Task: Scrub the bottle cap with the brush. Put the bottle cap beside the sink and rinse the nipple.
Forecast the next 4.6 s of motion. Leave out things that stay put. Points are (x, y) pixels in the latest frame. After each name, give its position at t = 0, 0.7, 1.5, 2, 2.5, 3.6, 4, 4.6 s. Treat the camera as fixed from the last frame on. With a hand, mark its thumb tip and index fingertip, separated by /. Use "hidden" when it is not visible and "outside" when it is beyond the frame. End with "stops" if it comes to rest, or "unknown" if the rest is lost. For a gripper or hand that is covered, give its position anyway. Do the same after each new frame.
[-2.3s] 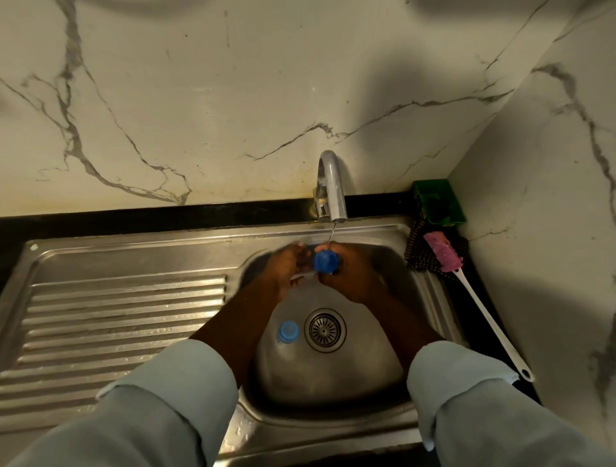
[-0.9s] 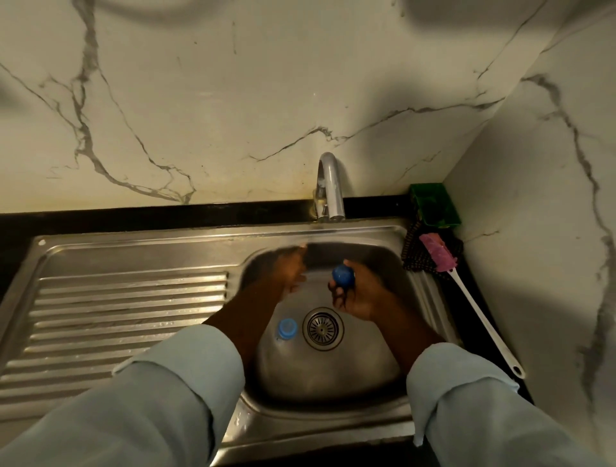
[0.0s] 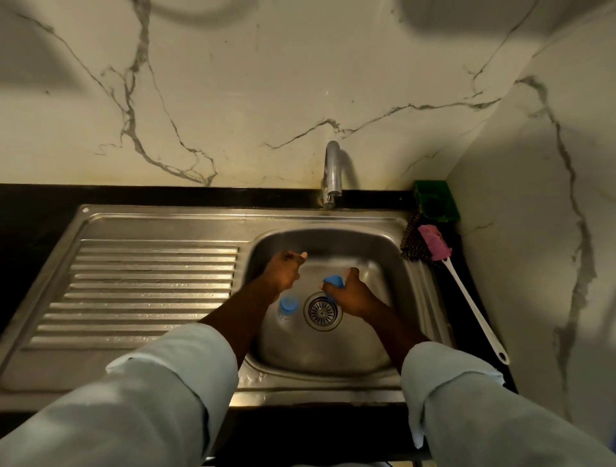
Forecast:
blue bottle cap: (333, 283) (203, 260) (109, 275) stops
bottle nipple with light blue ring: (289, 305) (289, 305) (289, 305) (289, 305) (289, 305) (309, 292) (308, 281) (314, 272)
clear plastic nipple cover: (287, 317) (287, 317) (287, 317) (287, 317) (287, 317) (297, 292) (299, 280) (299, 276)
left hand: (305, 253)/(303, 259) (165, 265)/(164, 270) (60, 292)/(64, 295) (70, 286)/(67, 288) (169, 258)/(171, 269) (300, 307)/(293, 282) (305, 289)/(300, 267) (308, 285)/(304, 263)
right hand: (321, 283)/(345, 272) (191, 277)/(201, 261) (106, 291)/(112, 273) (133, 290)/(137, 259) (248, 262)/(252, 259) (306, 277)/(312, 285) (306, 269)/(312, 281) (306, 280)/(311, 257)

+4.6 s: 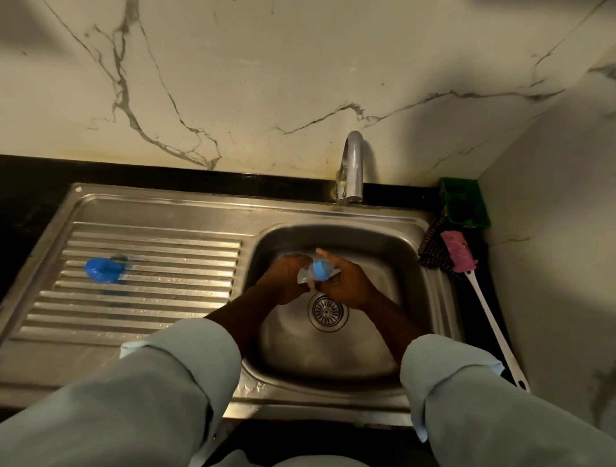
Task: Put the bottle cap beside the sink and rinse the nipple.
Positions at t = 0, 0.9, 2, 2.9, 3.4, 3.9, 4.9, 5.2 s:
bottle nipple with light blue ring: (321, 271) (335, 274) (336, 282) (337, 260) (343, 235) (344, 234) (341, 237) (341, 231)
clear plastic nipple cover: (305, 276) (318, 284) (285, 312) (295, 312) stops
left hand: (314, 288)/(311, 263) (326, 295)/(320, 274) (285, 324)/(283, 300) (310, 249)/(304, 246) (339, 196)/(334, 189) (345, 198)/(342, 192) (338, 197)/(338, 192) (338, 231)/(343, 241)
right hand: (312, 284)/(318, 256) (320, 273)/(326, 270) (323, 293)/(334, 281) (329, 275)/(344, 244) (332, 249)/(345, 228) (334, 247)/(343, 228) (329, 247)/(340, 235) (343, 231)/(337, 232)

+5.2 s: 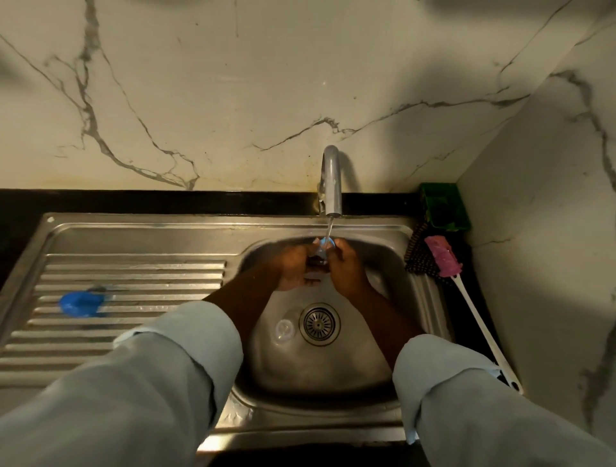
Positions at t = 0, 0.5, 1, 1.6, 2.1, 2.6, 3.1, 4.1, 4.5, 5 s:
bottle nipple with light blue ring: (325, 246) (332, 256) (320, 241) (328, 260) (324, 249) (319, 249) (327, 241) (312, 242) (310, 237) (317, 242)
left hand: (322, 245)/(328, 254) (324, 253)/(318, 249) (312, 234)/(319, 255) (328, 243)/(329, 254) (324, 236)/(331, 243) (311, 240)/(321, 252) (330, 248)/(334, 261) (311, 229)/(320, 247) (315, 235)/(321, 241) (319, 222)/(323, 239)
right hand: (327, 244)/(321, 245) (337, 237)/(327, 253) (323, 248)/(317, 250) (330, 239)/(318, 250) (329, 238)/(327, 237) (313, 252)/(311, 248) (335, 238)/(324, 250) (318, 242)/(317, 244) (322, 235)/(314, 254) (322, 250)/(318, 245)

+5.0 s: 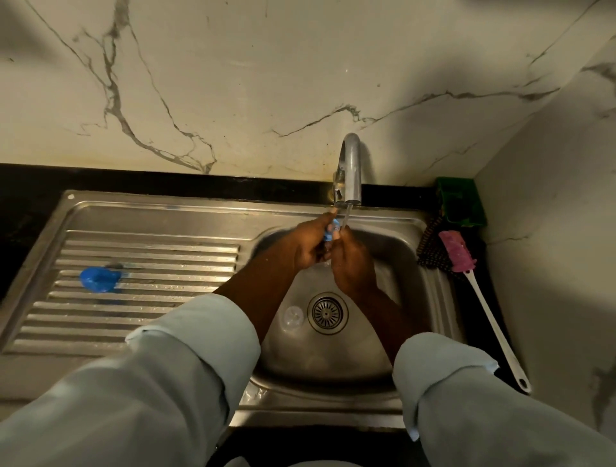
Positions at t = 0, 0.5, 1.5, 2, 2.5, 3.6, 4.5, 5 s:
bottle nipple with light blue ring: (332, 230) (333, 230) (334, 230) (336, 245) (329, 239) (336, 244) (343, 237) (340, 242)
left hand: (335, 210)/(338, 228) (332, 229)/(338, 229) (334, 230)/(341, 239) (332, 239)/(340, 251) (323, 228)/(334, 253) (329, 235)/(339, 250) (319, 177)/(337, 191) (338, 175)/(340, 195)
right hand: (337, 238)/(333, 234) (338, 232)/(339, 225) (335, 237)/(329, 242) (340, 250)/(338, 248) (334, 249)/(332, 240) (325, 252)/(329, 237) (331, 246)/(338, 236) (333, 240)/(336, 242)

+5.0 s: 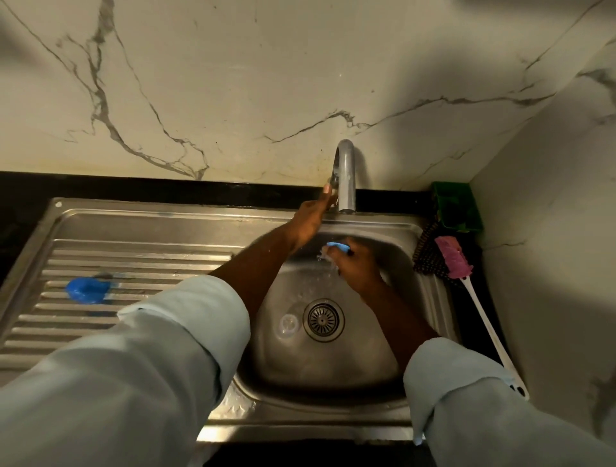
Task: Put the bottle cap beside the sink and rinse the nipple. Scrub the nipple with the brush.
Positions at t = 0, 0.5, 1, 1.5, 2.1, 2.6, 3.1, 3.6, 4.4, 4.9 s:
bottle nipple with light blue ring: (335, 249) (367, 269) (395, 255) (385, 247) (343, 252) (335, 251) (325, 251) (326, 247) (329, 257) (329, 255)
pink sponge brush with white handle: (467, 282) (467, 282) (467, 282) (455, 265) (383, 281) (366, 288) (365, 275) (358, 283) (360, 288) (353, 289)
left hand: (332, 182)/(335, 201) (358, 264)/(363, 260) (403, 251)/(399, 253) (382, 236)/(392, 257) (345, 236)/(353, 254) (336, 248)/(341, 248) (335, 235)/(335, 251) (323, 240)/(342, 248) (325, 256)/(336, 257) (333, 243)/(339, 253)
right hand: (327, 247)/(330, 249) (362, 262)/(358, 271) (429, 246)/(423, 257) (444, 266)/(464, 258) (356, 268)/(351, 249) (341, 255)/(333, 258) (327, 261)/(323, 254) (332, 246)/(326, 253) (334, 257)/(327, 263) (334, 254)/(329, 253)

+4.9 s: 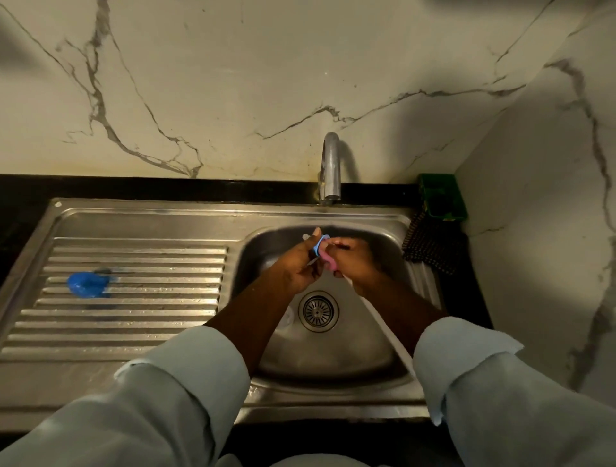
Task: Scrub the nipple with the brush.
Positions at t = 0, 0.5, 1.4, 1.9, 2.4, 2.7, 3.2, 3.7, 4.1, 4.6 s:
pink sponge brush with white handle: (344, 275) (355, 260) (354, 264) (354, 264) (344, 278) (346, 277) (346, 255) (344, 248) (345, 244) (341, 267)
left hand: (323, 233)/(329, 242) (325, 227)/(325, 240) (328, 235)/(330, 245) (326, 226)/(331, 236) (317, 238)/(325, 238) (312, 235)/(322, 239) (313, 233)/(319, 240) (309, 229)/(316, 233) (322, 236)/(323, 230) (304, 233)/(315, 237)
right hand: (325, 243)/(320, 243) (324, 247)/(319, 242) (325, 250)/(321, 249) (324, 248)/(322, 244) (330, 249)/(317, 256) (333, 246)/(322, 254) (319, 242)/(317, 233) (319, 236)/(321, 225) (332, 233)/(332, 228) (323, 231)/(320, 236)

